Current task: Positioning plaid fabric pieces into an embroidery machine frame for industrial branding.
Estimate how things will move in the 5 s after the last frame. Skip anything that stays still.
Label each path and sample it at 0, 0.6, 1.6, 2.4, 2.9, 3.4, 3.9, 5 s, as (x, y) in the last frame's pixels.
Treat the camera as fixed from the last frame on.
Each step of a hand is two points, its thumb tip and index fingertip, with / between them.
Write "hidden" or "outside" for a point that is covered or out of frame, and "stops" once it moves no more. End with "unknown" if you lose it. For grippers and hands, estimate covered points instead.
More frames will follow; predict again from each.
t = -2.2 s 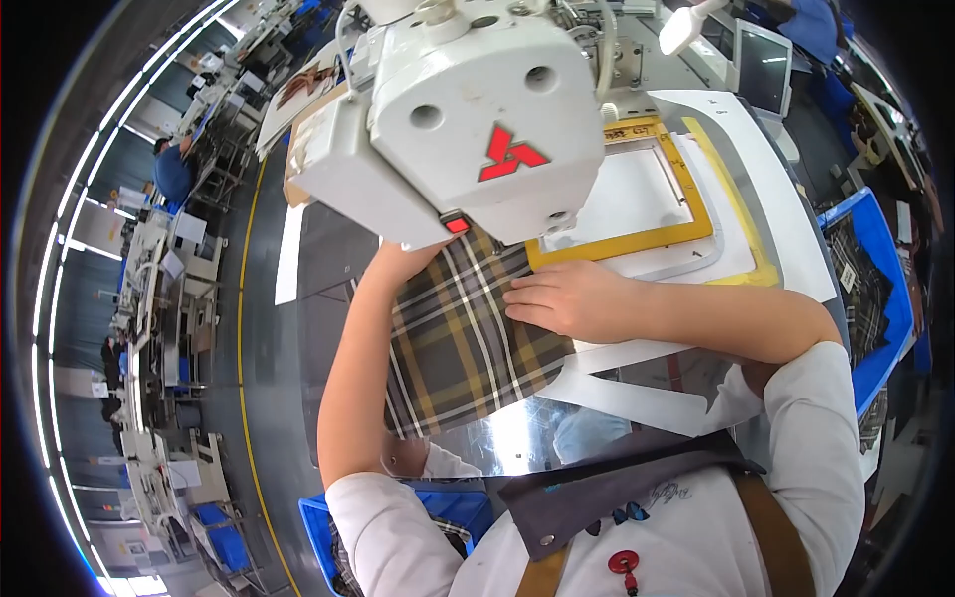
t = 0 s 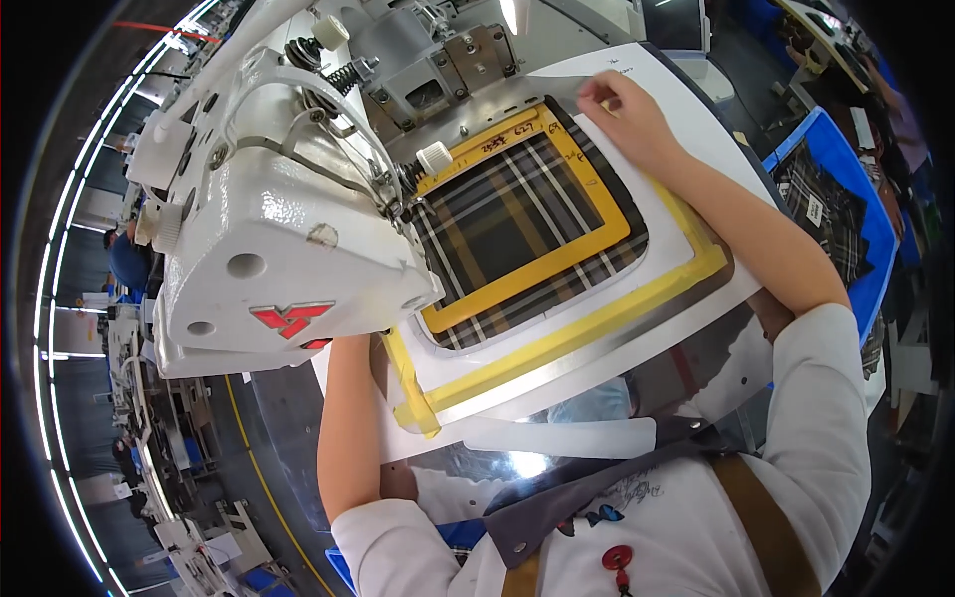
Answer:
large plaid fabric panel: (515, 227) (519, 218) (495, 223) stops
plaid piece with white brand label: hidden hidden (829, 218) (796, 214) (668, 289) (530, 384) (524, 392) (511, 222)
small plaid fabric piece: hidden hidden hidden hidden (750, 179) (604, 212) (691, 178) hidden
left hand: (361, 302)/(348, 285) (503, 385)/(481, 327) (485, 389)/(468, 344) (463, 381)/(458, 352) (596, 353)/(600, 295) (495, 414)/(489, 365) (487, 424)/(481, 376) (418, 260)/(414, 232)
right hand: (581, 109)/(585, 102) (618, 325)/(594, 284) (595, 329)/(581, 287) (799, 205)/(802, 213) (695, 327)/(679, 253) (627, 251)/(621, 246) (734, 202)/(729, 188) (524, 161)/(523, 162)

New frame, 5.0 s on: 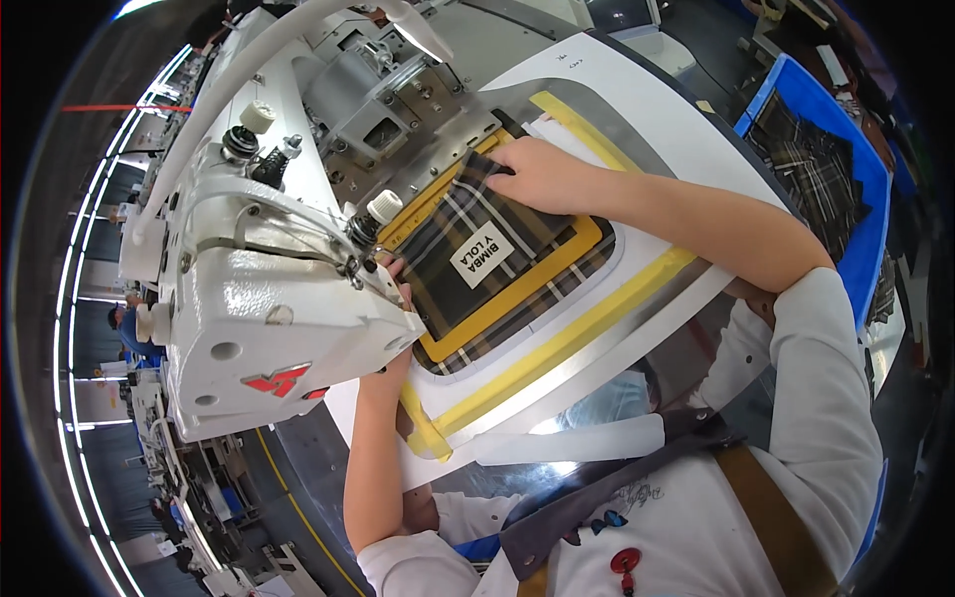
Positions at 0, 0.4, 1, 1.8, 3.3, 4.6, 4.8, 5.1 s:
large plaid fabric panel: (515, 291) (515, 291) (515, 291) (515, 291) (520, 282) (548, 327) (549, 321) (561, 313)
plaid piece with white brand label: (480, 246) (474, 253) (488, 236) (483, 242) (477, 265) (524, 312) (524, 317) (534, 312)
left hand: (406, 295)/(397, 268) (414, 290)/(411, 269) (420, 311)/(415, 286) (407, 279)/(402, 248) (404, 306)/(402, 283) (502, 368)/(491, 324) (502, 375)/(499, 335) outside
right hand: (489, 180)/(490, 179) (485, 265)/(458, 240) (484, 339)/(455, 328) (487, 331)/(462, 321) (459, 295)/(432, 270) (599, 272)/(581, 233) (603, 271)/(581, 233) (610, 262)/(586, 227)

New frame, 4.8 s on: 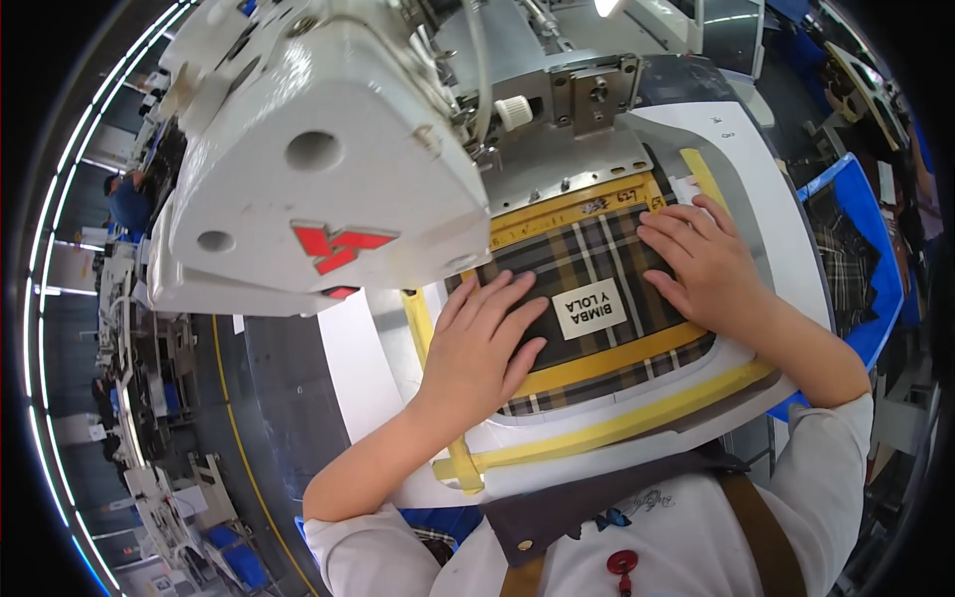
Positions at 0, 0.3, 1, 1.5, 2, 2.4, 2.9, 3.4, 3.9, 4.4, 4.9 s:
large plaid fabric panel: (582, 306) (586, 303) (562, 292) (572, 302) (578, 310) (568, 308) (563, 303) (557, 296) (565, 324) (581, 343) (544, 262)
plaid piece with white brand label: (579, 291) (584, 289) (557, 284) (564, 296) (564, 303) (558, 302) (553, 291) (551, 286) (555, 298) (563, 312) (549, 251)
left hand: (530, 344)/(544, 301) (649, 595)/(609, 589) (595, 378)/(621, 341) (597, 321)/(587, 257) (616, 330)/(596, 250) (623, 325)/(601, 247) (629, 373)/(636, 332) (632, 364)/(632, 318) (637, 356)/(631, 311) (636, 362)/(616, 313) (683, 439)/(677, 389)
right hand: (652, 275)/(646, 233) (661, 269)/(652, 229) (642, 282)/(634, 236) (641, 288)/(628, 242) (642, 297)/(622, 250) (671, 357)/(655, 330) (672, 348)/(657, 325) (672, 338)/(657, 313) (672, 325)/(656, 304) (682, 309)/(676, 296) (702, 274)/(689, 248)

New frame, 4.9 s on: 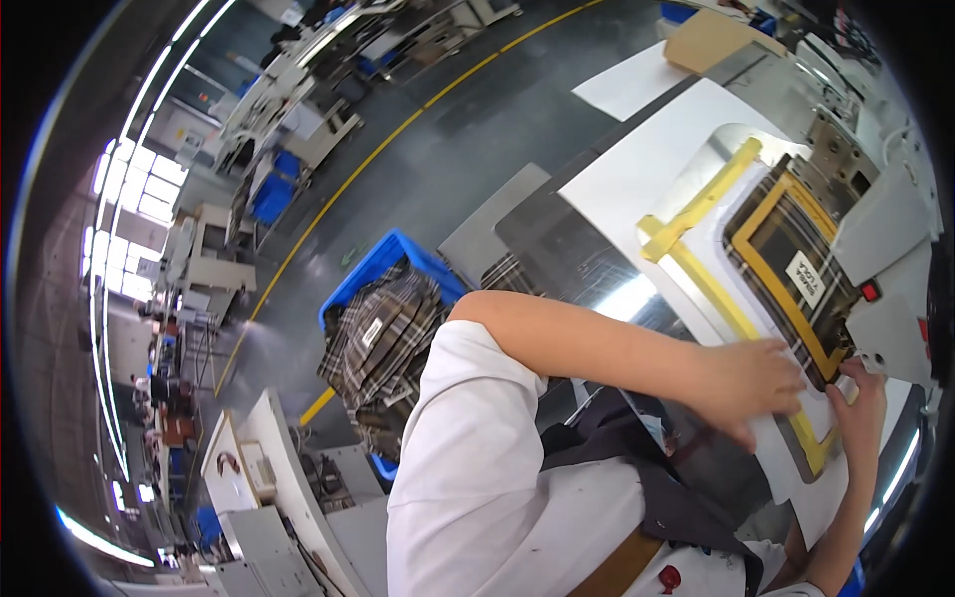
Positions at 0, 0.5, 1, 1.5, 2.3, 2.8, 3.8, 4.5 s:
large plaid fabric panel: (791, 272) (808, 257) (848, 323) (851, 404) (407, 333) hidden hidden hidden
plaid piece with white brand label: (803, 269) (812, 251) (849, 317) (862, 379) (410, 323) hidden hidden hidden
translucent white strip: hidden hidden hidden hidden (782, 464) (745, 431) (787, 375) (820, 410)
stack of translucent white strips: hidden hidden hidden hidden (785, 468) (748, 446) (749, 465) (749, 465)
left hand: (751, 441)/(789, 402) (755, 425)/(773, 400) (750, 419)/(766, 393) (805, 483)/(844, 471) (384, 329)/(372, 309) (737, 436)/(754, 417) (764, 367)/(763, 349) (773, 397)/(813, 360)
right hand: (835, 392)/(846, 370) (854, 347)/(856, 340) (866, 409)/(869, 406) (862, 500)/(865, 495) (781, 488)/(797, 474) (742, 465)/(748, 451) (796, 397)/(795, 398) (844, 402)/(846, 414)

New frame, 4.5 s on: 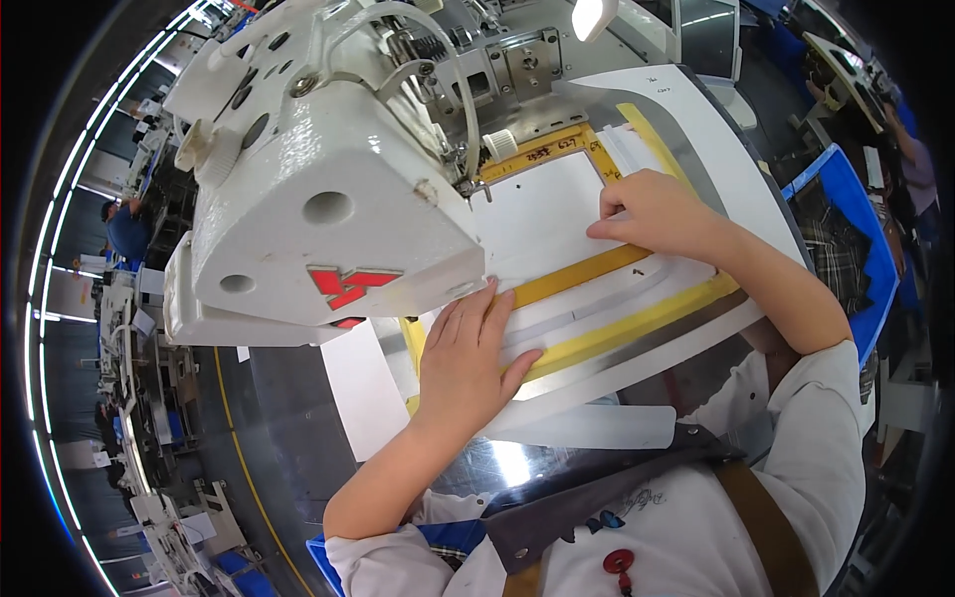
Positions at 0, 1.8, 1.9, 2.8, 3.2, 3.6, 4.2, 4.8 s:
large plaid fabric panel: hidden (403, 478) (400, 481) (294, 533) (404, 434) (391, 395) (426, 372) (561, 269)
stack of translucent white strips: (579, 425) (604, 380) (604, 381) (555, 427) (605, 437) stops
left hand: (531, 352)/(510, 292) (386, 440)/(388, 435) (383, 442)/(386, 436) (261, 516)/(264, 497) (361, 360)/(333, 340) (361, 312)/(357, 307) (405, 263)/(389, 233) (438, 228)/(433, 209)
right hand: (587, 241)/(609, 230) (630, 414)/(600, 386) (630, 415)/(601, 386) (611, 459)/(570, 451) (540, 376)/(498, 367) (464, 353)/(427, 356) (496, 359)/(460, 349) (693, 202)/(681, 190)

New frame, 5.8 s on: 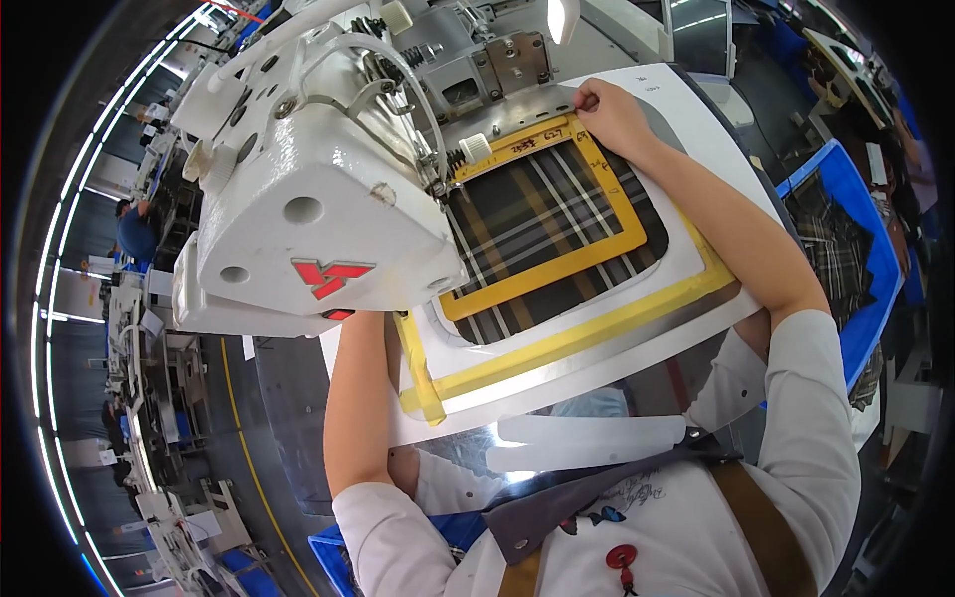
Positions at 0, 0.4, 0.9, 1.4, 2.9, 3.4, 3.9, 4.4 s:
large plaid fabric panel: (549, 227) (543, 219) (527, 228) (530, 221) (539, 222) (531, 226) (512, 221) (514, 218)
left hand: (388, 266)/(384, 252) (398, 240)/(393, 227) (516, 388)/(509, 362) (513, 377)/(504, 316) (516, 387)/(508, 333) (506, 383)/(490, 336) (460, 371)/(460, 343) (459, 359)/(454, 337)
right hand: (574, 110)/(575, 103) (590, 118)/(590, 107) (635, 259)/(636, 252) (663, 268)/(654, 252) (654, 313)/(655, 290) (647, 314)/(649, 283) (628, 326)/(638, 297) (812, 263)/(819, 253)

